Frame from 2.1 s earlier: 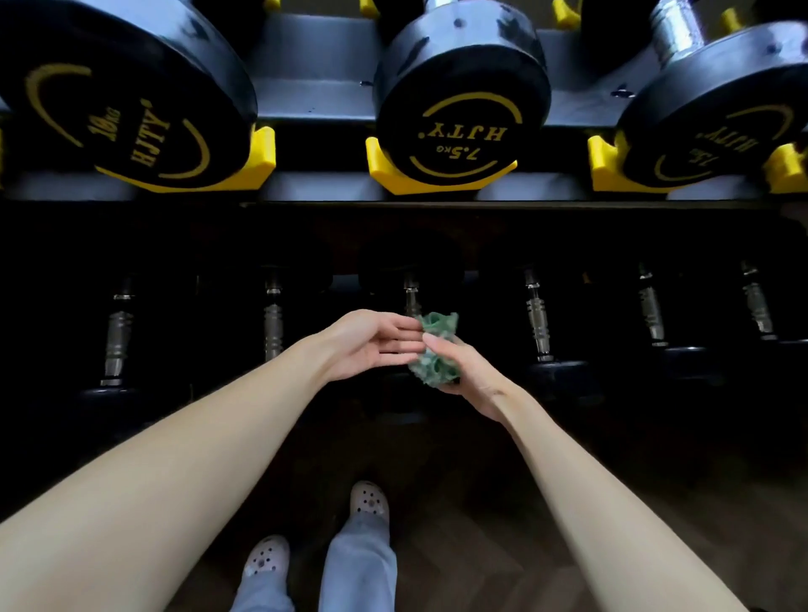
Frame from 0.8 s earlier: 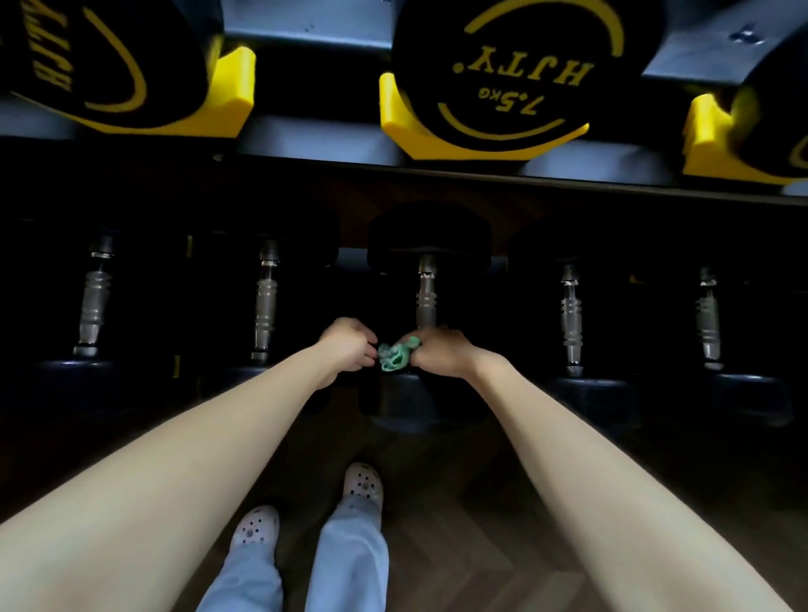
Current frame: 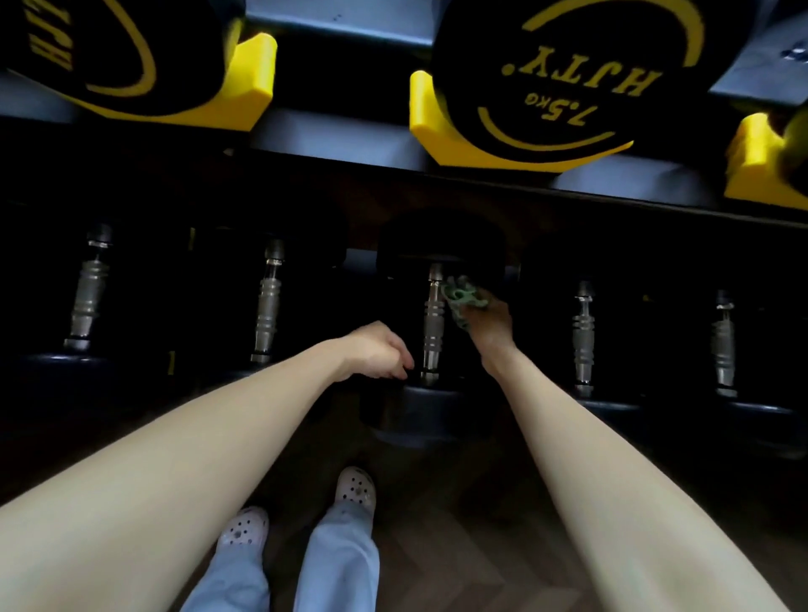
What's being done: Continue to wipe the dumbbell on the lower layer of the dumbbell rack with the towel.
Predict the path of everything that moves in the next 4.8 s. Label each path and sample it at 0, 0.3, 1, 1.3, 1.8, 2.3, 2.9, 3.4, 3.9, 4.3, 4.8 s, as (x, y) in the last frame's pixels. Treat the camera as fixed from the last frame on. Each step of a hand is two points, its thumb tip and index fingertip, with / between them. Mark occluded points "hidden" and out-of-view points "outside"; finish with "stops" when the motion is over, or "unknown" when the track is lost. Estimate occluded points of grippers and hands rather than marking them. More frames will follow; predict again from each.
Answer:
green and white patterned towel: (463, 298) (447, 362) (449, 359) (415, 289) (405, 359) (366, 348) (302, 274) (266, 275) (279, 332) (252, 331) (261, 324)
left hand: (406, 371)/(415, 365) (405, 373)/(412, 366) (351, 342)/(368, 352) (361, 361)/(388, 369) (356, 366)/(379, 375) (260, 339)/(285, 334) (172, 346)/(216, 347) (171, 346)/(214, 352) (162, 352)/(212, 349) (199, 333)/(229, 315) (243, 326)/(233, 311)
right hand: (459, 308)/(458, 288) (454, 367)/(438, 350) (458, 353)/(448, 352) (426, 307)/(416, 283) (422, 344)/(396, 341) (381, 351)/(365, 340) (302, 288)/(306, 267) (266, 296)/(252, 273) (283, 336)/(266, 322) (256, 345)/(236, 325) (282, 338)/(274, 306)

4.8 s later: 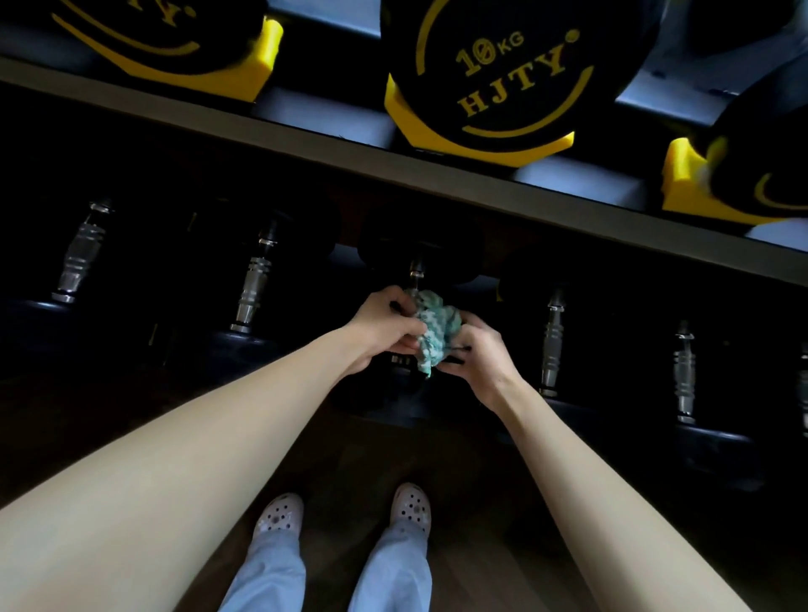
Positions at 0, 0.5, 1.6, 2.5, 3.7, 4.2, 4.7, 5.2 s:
green and white patterned towel: (434, 328) (456, 325) (396, 346) (378, 325) (316, 328) (268, 245) (243, 315) (249, 317)
left hand: (424, 328)/(417, 313) (372, 340)/(383, 336) (350, 350)/(345, 325) (343, 344)/(350, 343) (164, 313)/(196, 289) (162, 306)/(201, 317) (172, 305)/(202, 315) (158, 308)/(200, 315)
right hand: (451, 343)/(437, 313) (453, 318)/(455, 310) (404, 356)/(386, 337) (381, 322)/(371, 313) (330, 321)/(313, 314) (264, 255)/(271, 232) (248, 321)/(232, 310) (266, 324)/(226, 315)

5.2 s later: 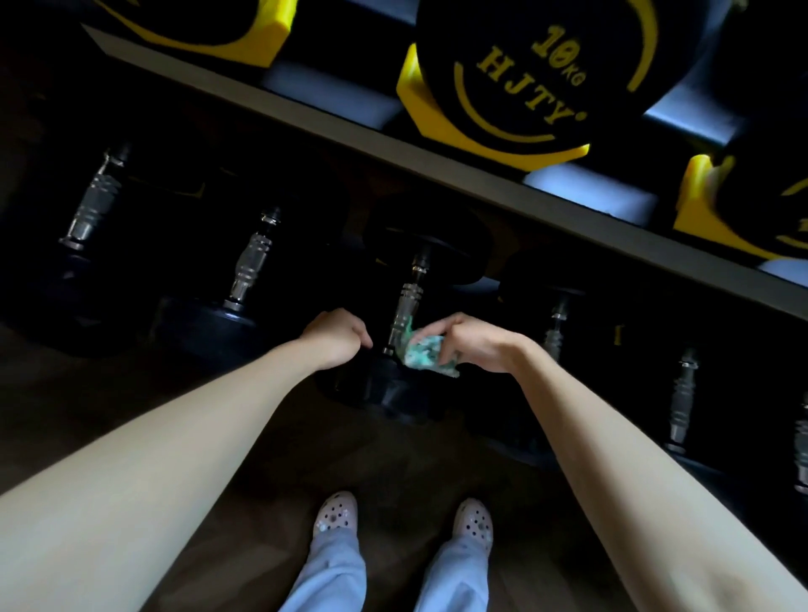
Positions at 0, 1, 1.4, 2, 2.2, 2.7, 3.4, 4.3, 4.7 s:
green and white patterned towel: (428, 352) (400, 343) (383, 270) (389, 341) (402, 354) (425, 356) (290, 274) (228, 253) (233, 274)
left hand: (344, 333)/(373, 342) (363, 336)/(371, 336) (333, 326)/(356, 334) (330, 335)/(358, 328) (343, 349)/(370, 334) (328, 349)/(358, 332) (146, 286)/(180, 271) (168, 273)/(182, 285) (173, 276)/(185, 286)
right hand: (443, 360)/(407, 348) (427, 363)/(390, 341) (399, 293)/(383, 261) (416, 361)/(375, 334) (427, 373)/(390, 353) (446, 371)/(411, 330) (294, 268)/(301, 251) (229, 252)/(229, 244) (259, 261)/(231, 266)

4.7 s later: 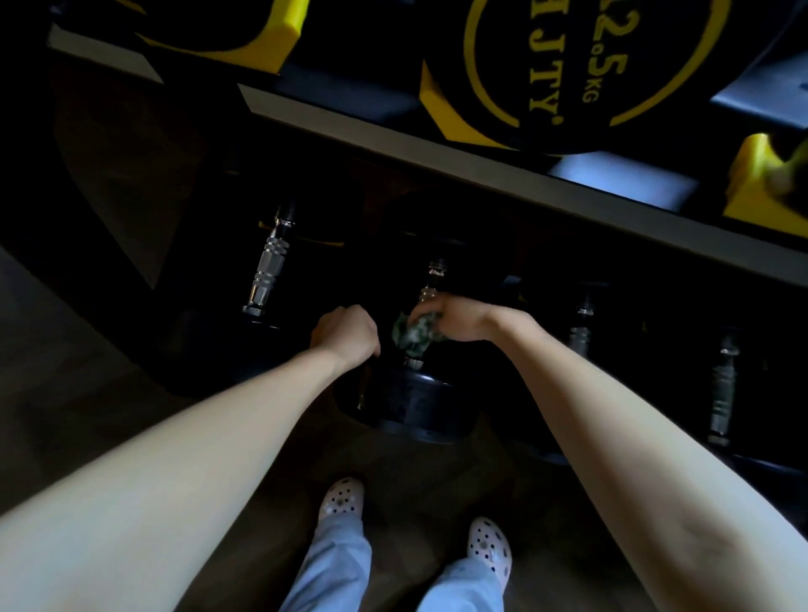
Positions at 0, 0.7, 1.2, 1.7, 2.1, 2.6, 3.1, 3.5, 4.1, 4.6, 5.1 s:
green and white patterned towel: (415, 332) (463, 331) (461, 327) (486, 321) (482, 307) (442, 314) (432, 350) (433, 301) (390, 336) (428, 350) (458, 447)
left hand: (370, 341)/(382, 351) (405, 317)/(425, 309) (438, 294)/(442, 292) (448, 342)/(479, 336) (373, 337)/(399, 351) (372, 343)/(390, 353) (364, 341)/(378, 341) (337, 337)/(359, 343) (340, 343)/(358, 346) (346, 337)/(364, 341) (384, 338)/(391, 303)
right hand: (445, 319)/(409, 323) (478, 328)/(455, 320) (478, 335)/(474, 320) (487, 306)/(474, 308) (473, 309)/(495, 296) (441, 324)/(437, 297) (434, 350)/(413, 344) (434, 291)/(437, 280) (389, 332)/(381, 309) (431, 351)/(417, 326) (460, 449)/(449, 418)

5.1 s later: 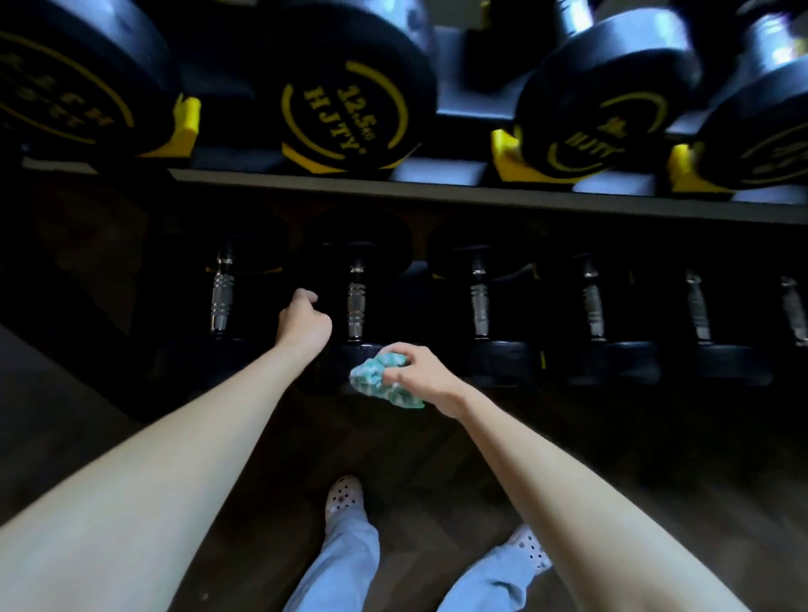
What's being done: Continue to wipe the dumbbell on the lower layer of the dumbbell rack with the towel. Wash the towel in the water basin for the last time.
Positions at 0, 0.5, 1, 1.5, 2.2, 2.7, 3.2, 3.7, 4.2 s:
green and white patterned towel: (383, 379) outside hidden hidden outside outside outside outside outside
left hand: (316, 322)/(317, 297) outside unknown
right hand: (383, 379)/(372, 362) outside unknown

